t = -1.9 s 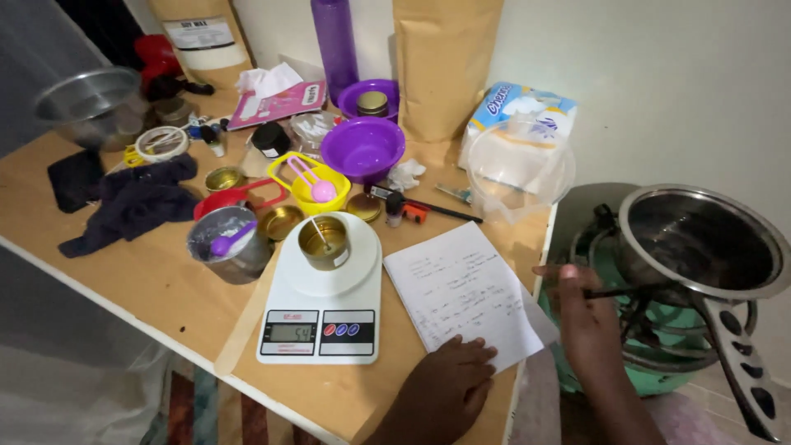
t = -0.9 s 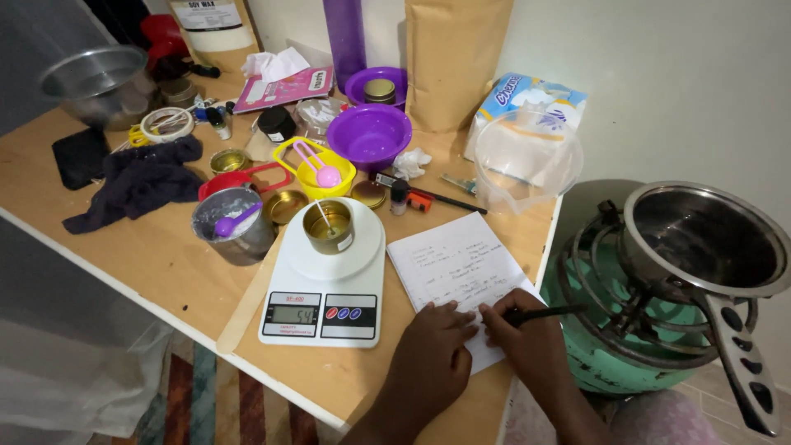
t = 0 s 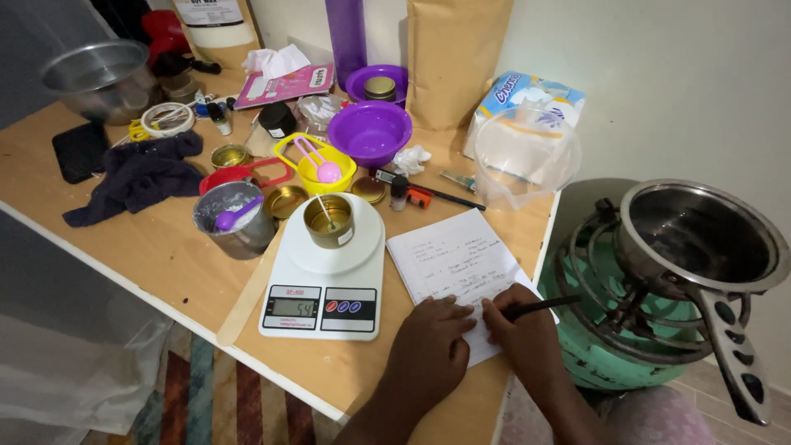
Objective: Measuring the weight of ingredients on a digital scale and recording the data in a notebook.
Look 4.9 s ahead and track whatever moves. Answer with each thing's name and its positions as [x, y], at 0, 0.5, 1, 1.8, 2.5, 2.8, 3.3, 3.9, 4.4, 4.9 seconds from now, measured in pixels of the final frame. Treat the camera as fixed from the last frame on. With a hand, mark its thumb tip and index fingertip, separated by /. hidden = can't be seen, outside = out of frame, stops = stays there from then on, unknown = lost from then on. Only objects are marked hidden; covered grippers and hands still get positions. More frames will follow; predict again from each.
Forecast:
black pen: [535, 307] [542, 308] [541, 308] [545, 308] [543, 304] [539, 305] [536, 306] [555, 304] [550, 305] [538, 308]

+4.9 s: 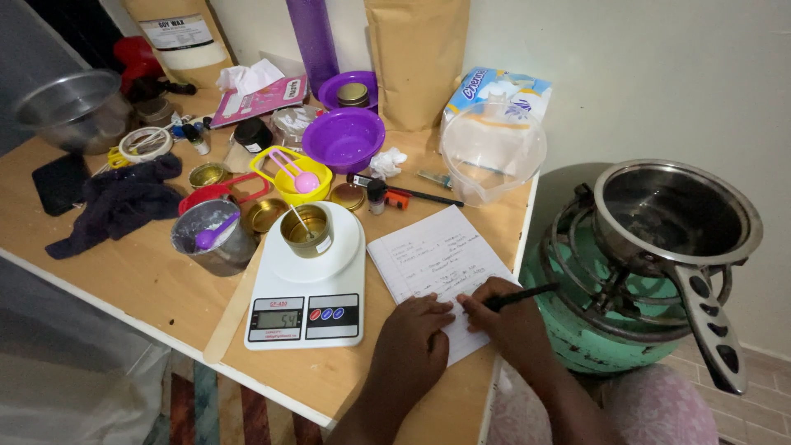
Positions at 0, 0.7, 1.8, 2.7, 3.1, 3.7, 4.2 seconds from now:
black pen: [513, 298] [519, 295] [517, 296] [519, 297] [545, 293] [543, 303] [549, 310]
left hand: [438, 332]/[456, 314] [438, 332]/[457, 315] [438, 332]/[457, 316] [435, 333]/[454, 316] [435, 332]/[453, 317] [433, 331]/[451, 319] [437, 341]/[461, 332]
right hand: [461, 298]/[474, 313] [466, 291]/[480, 310] [465, 293]/[480, 312] [463, 296]/[478, 313] [501, 281]/[504, 287] [516, 284]/[515, 291] [518, 281]/[513, 282]

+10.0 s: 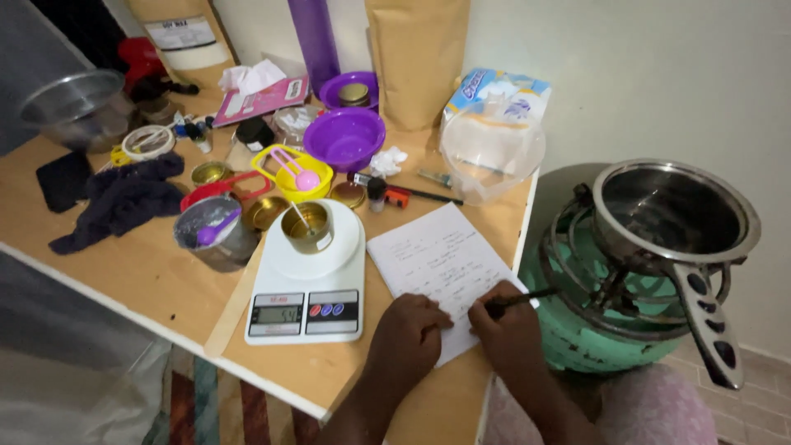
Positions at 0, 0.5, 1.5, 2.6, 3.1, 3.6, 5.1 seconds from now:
black pen: [514, 300] [509, 301] [519, 298] [572, 290] [577, 283] [555, 284] [514, 314]
left hand: [430, 328]/[453, 320] [428, 326]/[453, 320] [429, 325]/[452, 322] [428, 324]/[449, 322] [410, 313]/[430, 292] [426, 321]/[446, 320] [426, 326]/[447, 326]
right hand: [477, 306]/[483, 311] [475, 306]/[478, 309] [485, 294]/[476, 304] [549, 270]/[532, 278] [546, 270]/[549, 264] [515, 276]/[513, 284] [497, 298]/[473, 321]

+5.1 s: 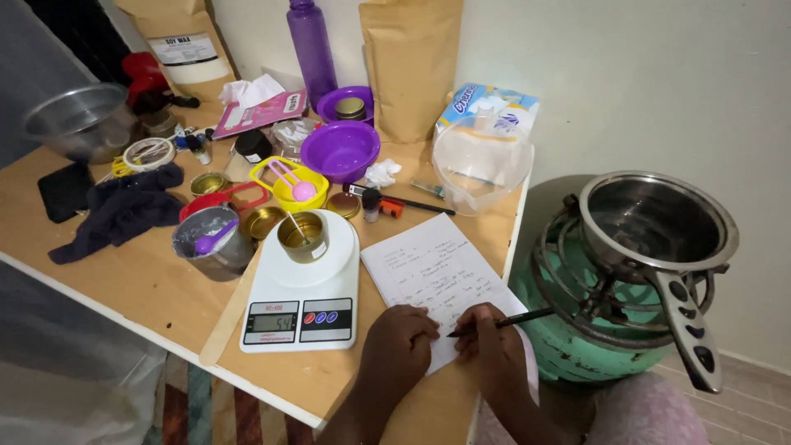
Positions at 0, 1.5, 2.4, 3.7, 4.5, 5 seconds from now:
black pen: [502, 323] [515, 350] [500, 314] [491, 320] [489, 328] [487, 331]
left hand: [417, 335]/[438, 335] [415, 333]/[435, 332] [415, 333]/[435, 333] [407, 339]/[427, 328] [294, 339]/[311, 316] [306, 344]/[309, 316]
right hand: [485, 307]/[462, 330] [483, 314]/[471, 312] [467, 304]/[466, 308] [451, 315]/[448, 319] stops

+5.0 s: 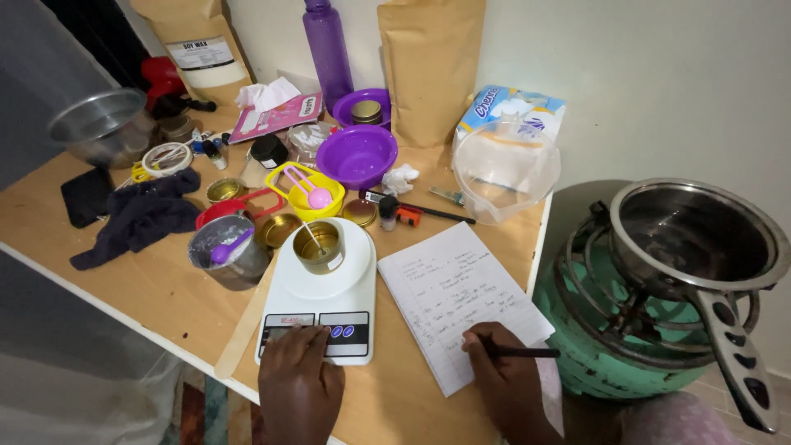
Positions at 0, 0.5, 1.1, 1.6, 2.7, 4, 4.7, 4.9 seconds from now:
black pen: [513, 352] [514, 351] [515, 352] [516, 351] [515, 355] [375, 393] stops
left hand: [322, 360]/[326, 331] [323, 355]/[326, 328] [324, 352]/[329, 330] [319, 350]/[329, 330] [325, 355]/[338, 335] [315, 359]/[332, 338] stops
right hand: [471, 336]/[465, 342] [471, 337]/[465, 343] [472, 336]/[466, 346] [471, 337]/[466, 343] [473, 338]/[468, 345] [370, 365]/[347, 347] [369, 365]/[342, 338] [369, 365]/[342, 339]

